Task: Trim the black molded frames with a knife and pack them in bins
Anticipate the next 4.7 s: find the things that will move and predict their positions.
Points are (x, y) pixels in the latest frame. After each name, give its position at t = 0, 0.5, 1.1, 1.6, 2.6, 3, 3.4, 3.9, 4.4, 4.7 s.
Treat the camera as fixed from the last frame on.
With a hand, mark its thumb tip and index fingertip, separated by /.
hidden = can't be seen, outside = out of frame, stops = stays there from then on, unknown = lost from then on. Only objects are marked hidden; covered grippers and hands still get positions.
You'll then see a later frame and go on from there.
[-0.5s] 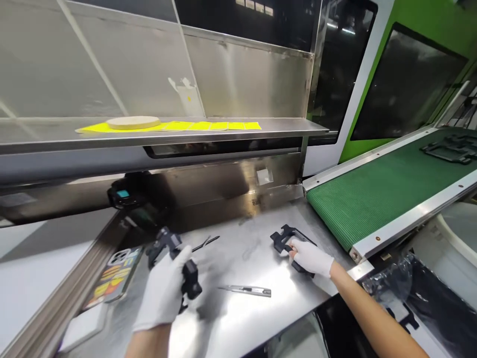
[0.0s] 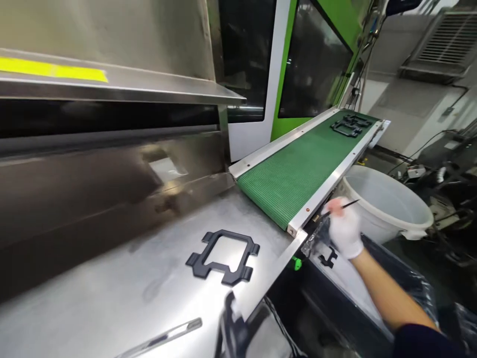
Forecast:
slim utility knife: (162, 338) (162, 338) outside outside outside outside outside outside outside outside
right hand: (331, 199)/(322, 205) (281, 265)/(282, 275) outside outside outside outside outside outside outside outside

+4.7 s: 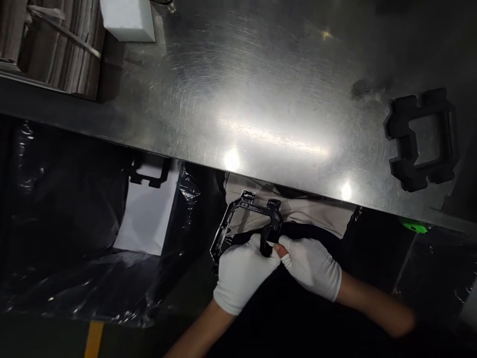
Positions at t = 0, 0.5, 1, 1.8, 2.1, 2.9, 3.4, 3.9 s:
black molded frame: (246, 228) (244, 220) (259, 104) (280, 104) (229, 101) (145, 242) (170, 234) (181, 243)
slim utility knife: (279, 249) (312, 232) (361, 138) (310, 126) (318, 124) (326, 137) stops
white sponge block: (128, 19) (128, 19) (128, 19) (128, 19) (128, 19) (127, 34) (182, 195) (178, 235)
left hand: (272, 245)/(259, 248) (258, 239)/(249, 263) (255, 71)/(280, 124) (282, 108)/(278, 143) (157, 81)/(201, 134) (188, 278)/(189, 241) (197, 259)/(199, 249) (207, 256)/(211, 246)
right hand: (276, 246)/(280, 252) (305, 230)/(302, 242) (350, 145)/(347, 136) (318, 134)/(309, 135) (322, 130)/(316, 131) (141, 59)/(122, 29) (191, 223)/(155, 203) (193, 231)/(159, 216)

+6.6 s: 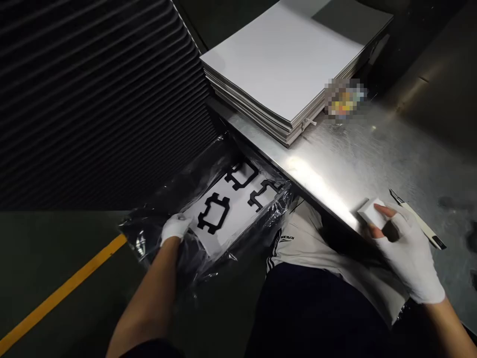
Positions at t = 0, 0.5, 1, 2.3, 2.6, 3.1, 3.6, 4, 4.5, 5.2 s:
black molded frame: (214, 213) (206, 208) stops
black molded frame: outside outside outside (311, 253) (328, 262) (329, 263) (333, 261) (321, 258) (311, 260) (326, 257)
slim utility knife: (417, 219) (417, 219) (417, 219) (423, 232) (348, 290) (325, 281) (332, 280) (349, 296) (336, 298) (389, 306)
white sponge block: (372, 214) (389, 223) (325, 121) stops
right hand: (372, 225)/(375, 210) (379, 230)/(393, 221) (366, 162)/(367, 147) (417, 229)/(407, 233) (348, 292)/(349, 305) (328, 278)/(325, 296) (333, 275)/(329, 291) (352, 292)/(352, 312) (339, 295)/(337, 309) (400, 308)/(376, 324)

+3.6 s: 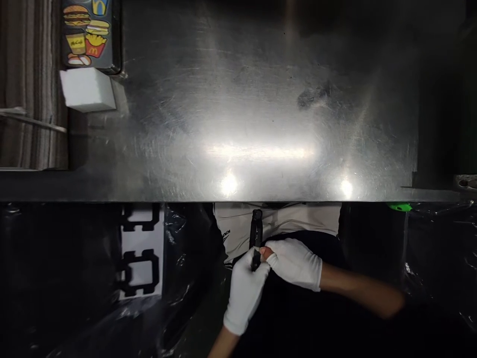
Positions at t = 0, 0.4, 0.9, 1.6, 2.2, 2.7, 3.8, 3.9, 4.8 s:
black molded frame: (256, 239) (243, 245) (240, 252) (207, 271) (202, 171) (220, 171) (90, 314) (95, 312) (149, 280)
slim utility knife: (266, 253) (279, 258) (277, 264) (303, 247) (252, 189) (275, 155) (292, 153) stops
white sponge block: (88, 89) (88, 89) (88, 89) (88, 89) (88, 89) (88, 89) (88, 101) (126, 139) (173, 146)
left hand: (268, 260)/(265, 265) (269, 264)/(261, 263) (267, 261)/(257, 263) (212, 275)/(225, 301) (199, 147)/(209, 194) (214, 148)/(228, 194) (170, 310)/(165, 280) (176, 312)/(173, 278) (198, 293)/(198, 264)
right hand: (263, 250)/(269, 263) (277, 257)/(288, 267) (273, 263)/(282, 269) (301, 251)/(302, 267) (256, 190)/(258, 182) (279, 154)/(281, 158) (99, 128)/(80, 112) (120, 151)/(109, 142) (150, 165)/(136, 145)

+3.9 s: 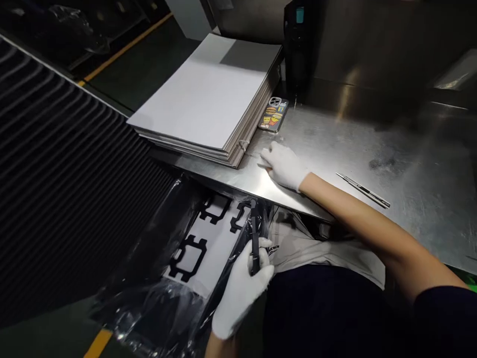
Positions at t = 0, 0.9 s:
black molded frame: (255, 237) (271, 237)
white sponge block: (265, 159) (291, 168)
left hand: (276, 266)/(271, 246) (283, 265)/(282, 245)
right hand: (267, 164)/(264, 159) (284, 174)/(282, 163)

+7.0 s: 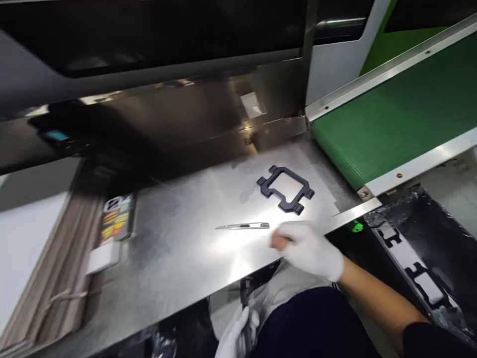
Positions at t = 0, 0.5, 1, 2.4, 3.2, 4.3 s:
black molded frame: hidden (238, 340) (238, 335) outside (246, 355) outside
slim utility knife: (244, 226) (240, 295) (252, 353) (239, 357) (268, 357) (259, 277)
right hand: (276, 232)/(278, 243) (242, 295)/(254, 301) (255, 350)/(261, 349) outside/(237, 356) (272, 357)/outside (261, 274)/(271, 281)

